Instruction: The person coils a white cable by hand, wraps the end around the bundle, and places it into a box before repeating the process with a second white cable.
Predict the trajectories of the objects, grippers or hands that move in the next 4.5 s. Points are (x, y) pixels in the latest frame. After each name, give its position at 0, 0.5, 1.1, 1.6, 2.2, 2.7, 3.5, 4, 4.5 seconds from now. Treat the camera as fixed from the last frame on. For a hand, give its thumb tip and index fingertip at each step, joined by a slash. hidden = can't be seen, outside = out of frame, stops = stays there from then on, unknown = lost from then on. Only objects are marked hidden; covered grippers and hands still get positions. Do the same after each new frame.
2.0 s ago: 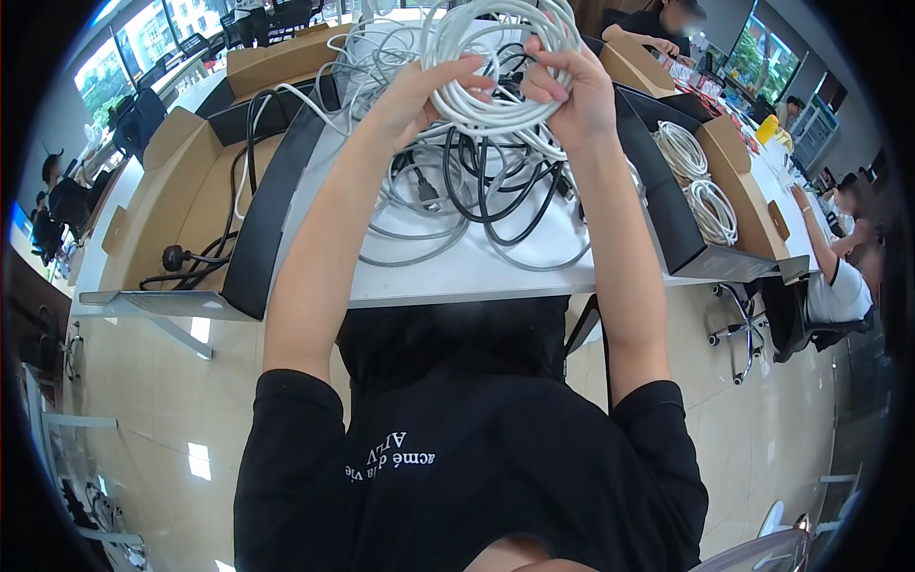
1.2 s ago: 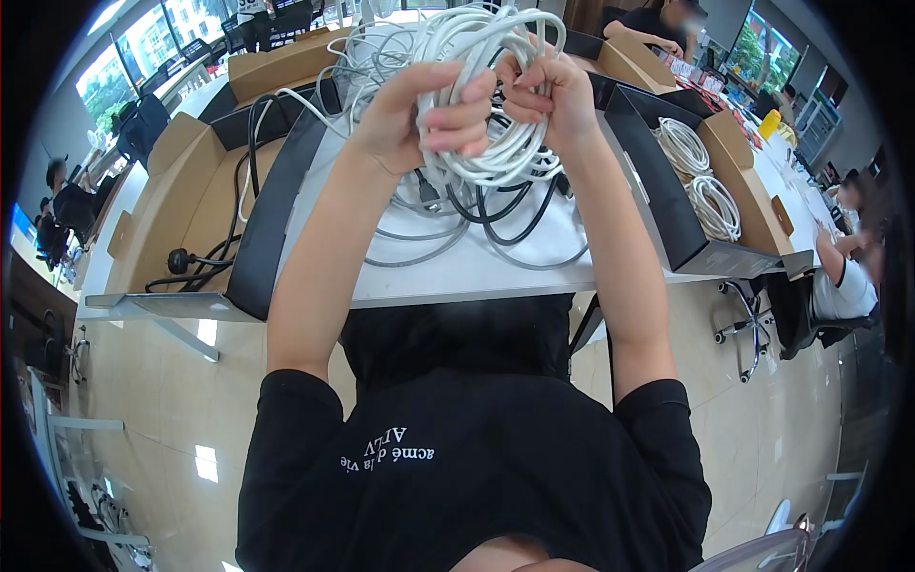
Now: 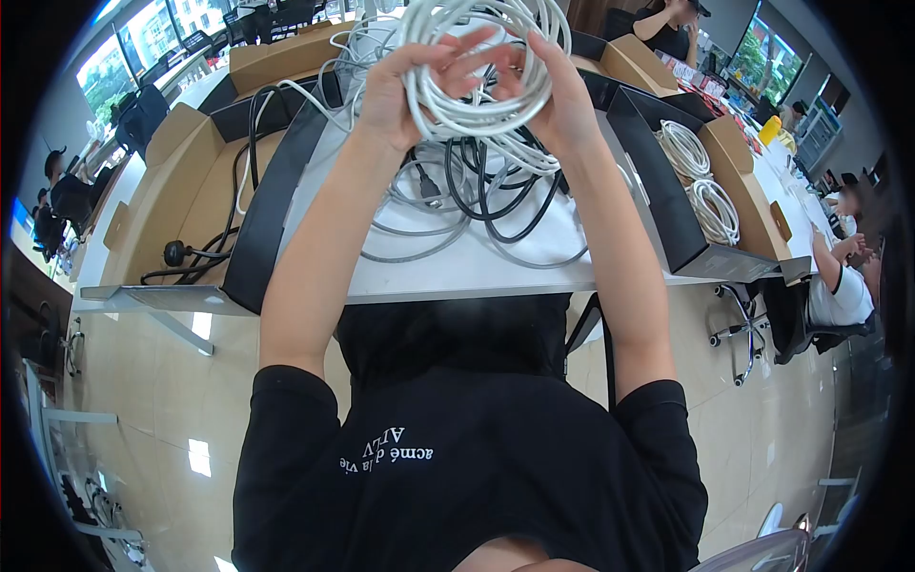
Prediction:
long white network cable: (482, 64) (404, 48) (305, 49) (391, 36) (422, 59) (399, 52) (453, 69) (478, 83) (464, 93)
left hand: (435, 44)/(460, 39) (365, 19)/(379, 10) (300, 30)/(303, 38) (408, 26)/(411, 42) (405, 25)/(393, 41) (340, 8)/(337, 29) (409, 27)/(397, 51) (441, 54)/(425, 72) (409, 61)/(393, 79)
right hand: (527, 40)/(512, 43) (469, 102)/(462, 51) (684, 74)/(696, 64) (506, 43)/(528, 5) (471, 65)/(452, 59) (465, 75)/(453, 76) (494, 52)/(472, 79) (548, 45)/(543, 14) (564, 32)/(498, 24)

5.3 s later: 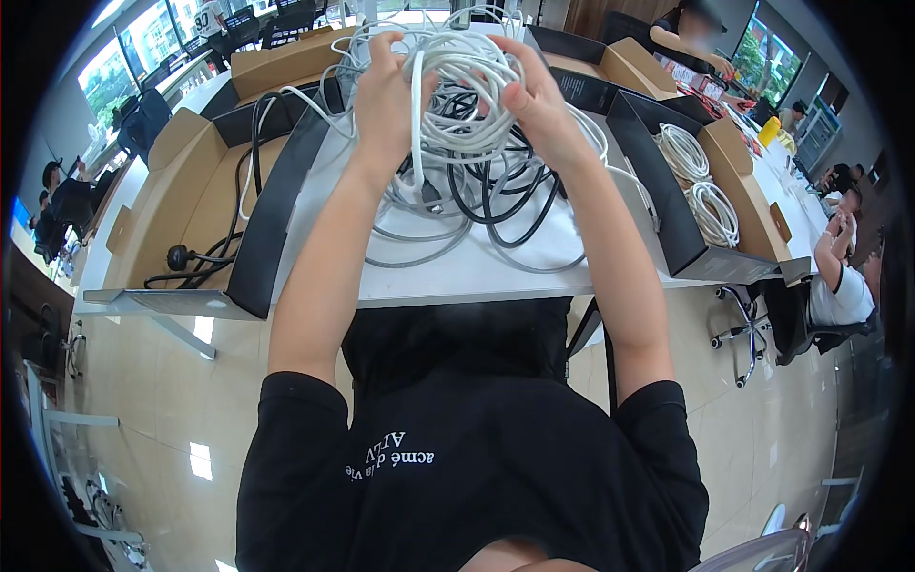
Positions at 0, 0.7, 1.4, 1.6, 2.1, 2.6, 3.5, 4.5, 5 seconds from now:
long white network cable: (460, 97) (433, 103) (493, 138) (491, 131) (495, 137) (501, 138) (508, 100) (483, 87) (499, 109)
left hand: (438, 71)/(406, 49) (417, 73)/(392, 36) (470, 122)/(488, 90) (469, 117)/(491, 87) (443, 87)/(493, 87) (497, 89)/(492, 89) (505, 90)/(486, 61) (449, 69)/(449, 42) (506, 111)/(477, 46)
right hand: (496, 91)/(489, 47) (444, 115)/(475, 56) (558, 110)/(489, 57) (548, 110)/(488, 57) (542, 107)/(488, 56) (530, 96)/(495, 58) (548, 56)/(549, 24) (507, 68)/(546, 23) (524, 73)/(538, 52)

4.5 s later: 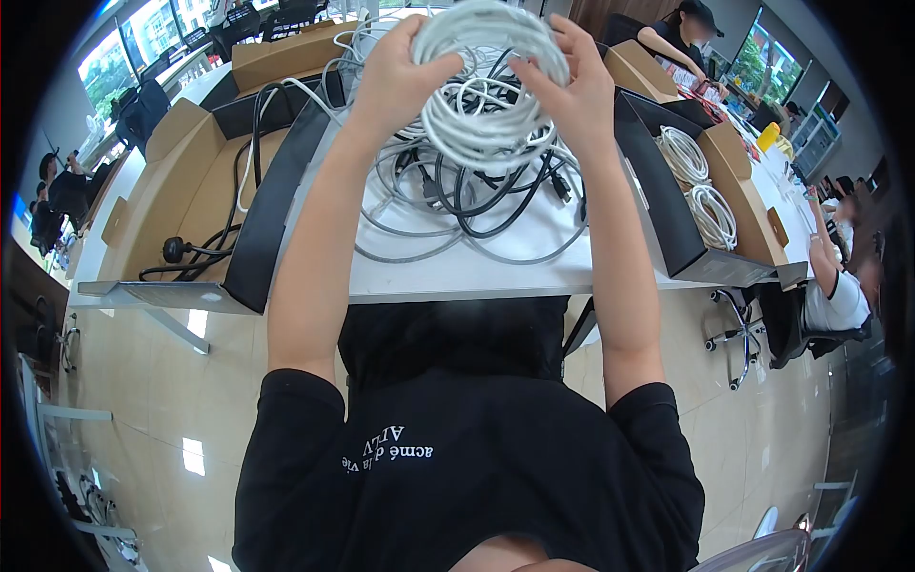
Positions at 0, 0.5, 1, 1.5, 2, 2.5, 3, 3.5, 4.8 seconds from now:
long white network cable: (489, 83) (504, 106) (504, 62) (487, 110) (524, 55) (458, 37) (375, 23) (297, 21) (378, 19)
left hand: (456, 64)/(456, 37) (512, 108)/(485, 42) (479, 44)/(482, 51) (493, 80)/(480, 83) (481, 45)/(496, 46) (410, 17)/(408, 27) (329, 8)/(333, 23) (260, 32)/(275, 14) (331, 6)/(335, 19)
right hand: (513, 65)/(554, 23) (530, 71)/(545, 51) (536, 56)/(536, 49) (518, 87)/(508, 68) (583, 43)/(580, 41) (491, 97)/(482, 41) (484, 112)/(476, 92) (476, 136)/(479, 92) (652, 42)/(638, 44)

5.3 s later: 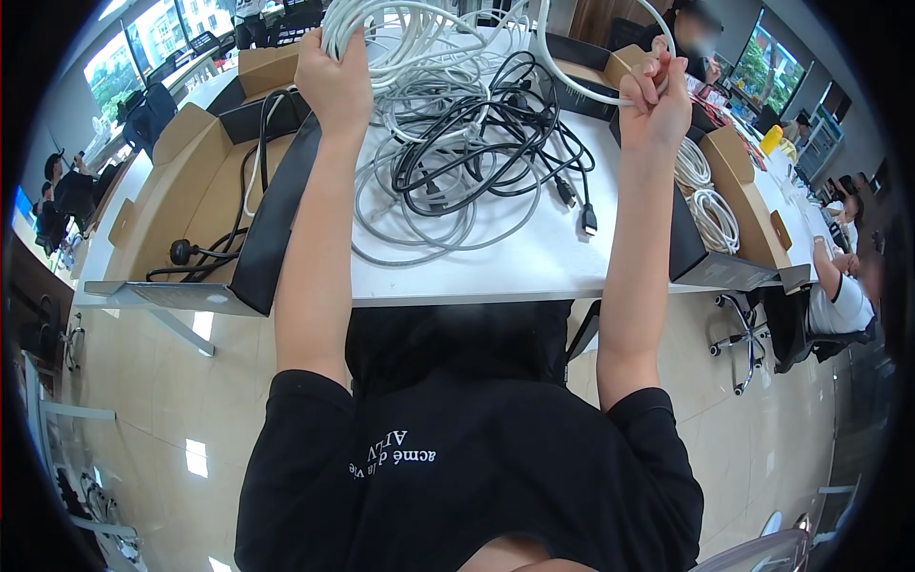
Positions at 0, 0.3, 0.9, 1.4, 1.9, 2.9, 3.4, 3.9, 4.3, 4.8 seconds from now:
long white network cable: (383, 29) (400, 36) (406, 45) (494, 74) (499, 98) (405, 50) (455, 62) (411, 73) (404, 57) (485, 105)
left hand: (361, 24)/(343, 32) (378, 33)/(355, 42) (378, 32)/(375, 43) (473, 64)/(462, 57) (428, 73)/(517, 128) (408, 27)/(437, 48) (489, 64)/(489, 40) (343, 13)/(418, 5) (345, 35)/(356, 12) (433, 102)/(442, 106)
right hand: (681, 61)/(664, 56) (674, 56)/(658, 53) (577, 53)/(625, 32) (528, 66)/(508, 52) (519, 77)/(522, 78) (623, 39)/(585, 50) (663, 53)/(648, 60) (455, 187)/(470, 244) (512, 62)/(482, 81) (517, 91)/(509, 78)

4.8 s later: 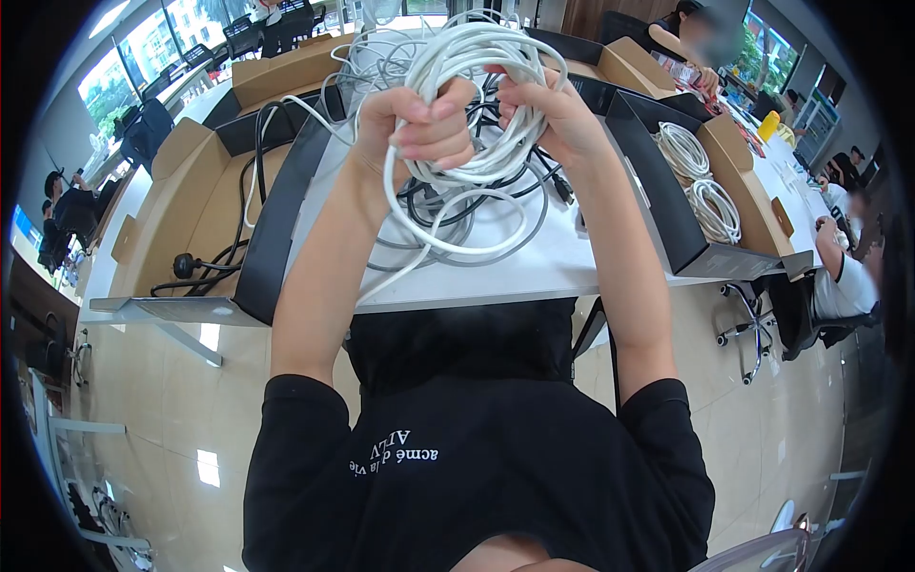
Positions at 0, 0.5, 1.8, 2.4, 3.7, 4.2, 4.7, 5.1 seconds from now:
long white network cable: (475, 107) (492, 130) (492, 108) (476, 80) (498, 115) (491, 124) (502, 120) (509, 116)
left hand: (422, 109)/(431, 112) (432, 47)/(543, 111) (466, 106)/(463, 105) (433, 50)/(443, 80) (457, 88)/(433, 108) (458, 99)/(435, 118) (444, 54)/(514, 79) (447, 50)/(477, 61)
right hand: (507, 92)/(499, 79) (502, 94)/(495, 75) (529, 64)/(526, 70) (501, 62)/(501, 66) (579, 43)/(575, 21) (552, 54)/(508, 43) (527, 87)/(510, 55) (532, 82)/(519, 55)

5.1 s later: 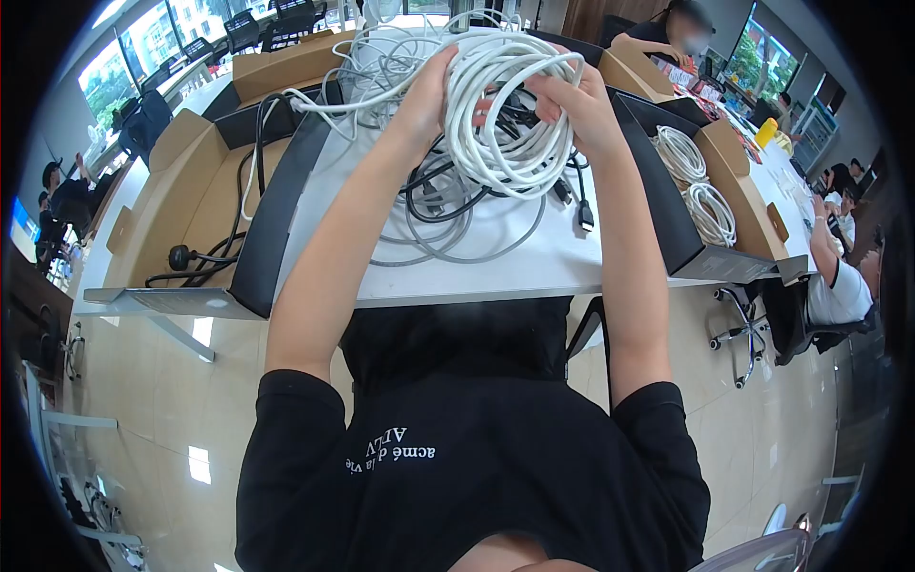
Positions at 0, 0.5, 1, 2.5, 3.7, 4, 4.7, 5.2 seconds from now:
long white network cable: (510, 114) (511, 106) (521, 107) (507, 101) (397, 52) (449, 57) (486, 90) (482, 76)
left hand: (451, 48)/(481, 59) (459, 40)/(465, 16) (490, 87)/(532, 57) (489, 81)/(484, 75) (362, 38)/(360, 52) (418, 37)/(416, 43) (466, 74)/(452, 68) (427, 49)/(433, 54)
right hand: (535, 81)/(523, 54) (533, 79)/(527, 60) (538, 80)/(530, 61) (536, 76)/(536, 37) (448, 128)/(438, 88) (516, 64)/(543, 38) (503, 68)/(559, 34) (580, 62)/(505, 49)

